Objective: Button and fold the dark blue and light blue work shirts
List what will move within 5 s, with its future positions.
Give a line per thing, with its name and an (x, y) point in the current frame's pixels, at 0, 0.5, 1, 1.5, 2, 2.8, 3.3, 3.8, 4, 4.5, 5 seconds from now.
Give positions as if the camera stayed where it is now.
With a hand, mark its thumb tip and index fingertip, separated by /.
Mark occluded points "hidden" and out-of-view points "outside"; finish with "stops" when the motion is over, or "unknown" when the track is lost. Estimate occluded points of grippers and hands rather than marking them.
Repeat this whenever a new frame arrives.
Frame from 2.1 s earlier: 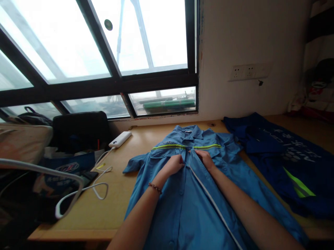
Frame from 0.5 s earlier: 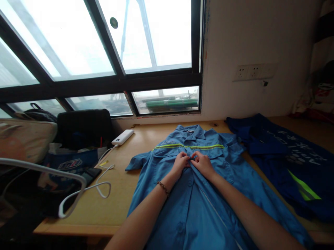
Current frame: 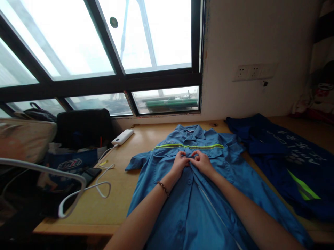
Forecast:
light blue work shirt: (192, 178) (191, 178) (191, 176) (190, 168) (191, 169) (190, 169) (193, 169) (193, 170) (193, 165) (188, 156) (188, 157)
left hand: (190, 160)/(186, 154) (192, 162)/(189, 153) (189, 154)/(189, 146) (189, 148)/(188, 140) (188, 147)/(186, 140) (189, 147)/(187, 142) (190, 165)/(193, 158) (190, 170)/(193, 169) (190, 162)/(194, 160) (187, 154)/(187, 152) (189, 150)/(189, 152)
right hand: (190, 159)/(192, 157) (193, 154)/(195, 159) (192, 160)/(194, 156) (191, 164)/(190, 158) (187, 167)/(192, 168) (195, 163)/(193, 168) unknown

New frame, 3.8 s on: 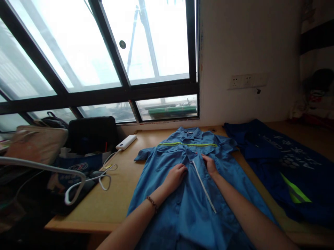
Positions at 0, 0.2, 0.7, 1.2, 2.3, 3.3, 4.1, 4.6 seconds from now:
light blue work shirt: (189, 172) (189, 168) (185, 160) stops
left hand: (186, 172)/(190, 172) (187, 165)/(190, 164) (184, 158)/(185, 156) (186, 154)/(186, 156) (188, 157)/(186, 157) (188, 158)/(186, 155) (189, 160)/(188, 156) (188, 160)/(187, 155)

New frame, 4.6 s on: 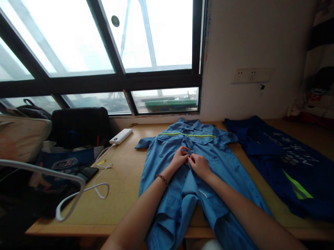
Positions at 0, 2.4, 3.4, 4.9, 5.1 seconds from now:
left hand: (191, 157)/(190, 151) (189, 171)/(190, 171) (194, 166)/(189, 165) (194, 163)/(191, 167) (193, 167)/(189, 168)

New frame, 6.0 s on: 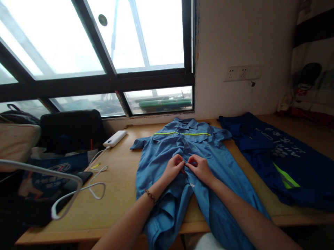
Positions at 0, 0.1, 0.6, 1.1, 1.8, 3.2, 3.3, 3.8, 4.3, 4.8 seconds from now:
left hand: (187, 162)/(183, 162) (187, 162)/(183, 162) (188, 163)/(184, 162) (187, 161)/(186, 166) (189, 164)/(186, 167) (191, 153)/(189, 156) (191, 152)/(190, 155) (191, 148)/(190, 151) (192, 147)/(192, 153) (200, 174)/(201, 176)
right hand: (187, 164)/(188, 164) (187, 163)/(189, 166) (188, 161)/(189, 170) (188, 162)/(188, 168) (188, 160)/(192, 168) (194, 157)/(196, 159) (194, 156)/(198, 159) (197, 152)/(198, 154) (202, 146)/(200, 150) (206, 145)/(205, 147)

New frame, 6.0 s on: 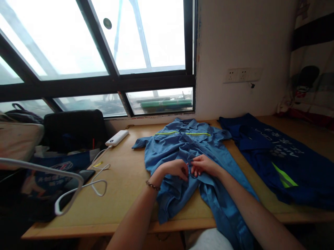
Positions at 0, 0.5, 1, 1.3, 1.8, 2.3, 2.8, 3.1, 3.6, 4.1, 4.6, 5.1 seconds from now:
left hand: (188, 181)/(187, 178) (192, 160)/(188, 160) (192, 160)/(188, 162) (190, 160)/(188, 159) (191, 158)/(189, 158) (189, 159)/(191, 161) (193, 157)/(190, 161) (192, 157)/(191, 162) (192, 156)/(189, 160) (191, 157)/(190, 161) (190, 158)/(192, 157) (191, 155)/(191, 156)
right hand: (193, 161)/(189, 164) (193, 157)/(198, 163) (192, 158)/(195, 164) (193, 156)/(194, 163) (193, 156)/(191, 158) (193, 159)/(193, 160) (194, 160)/(194, 161) (192, 160)/(193, 161) (191, 160)/(193, 161) (194, 159)/(194, 160) (194, 158)/(192, 159) (194, 157)/(190, 157)

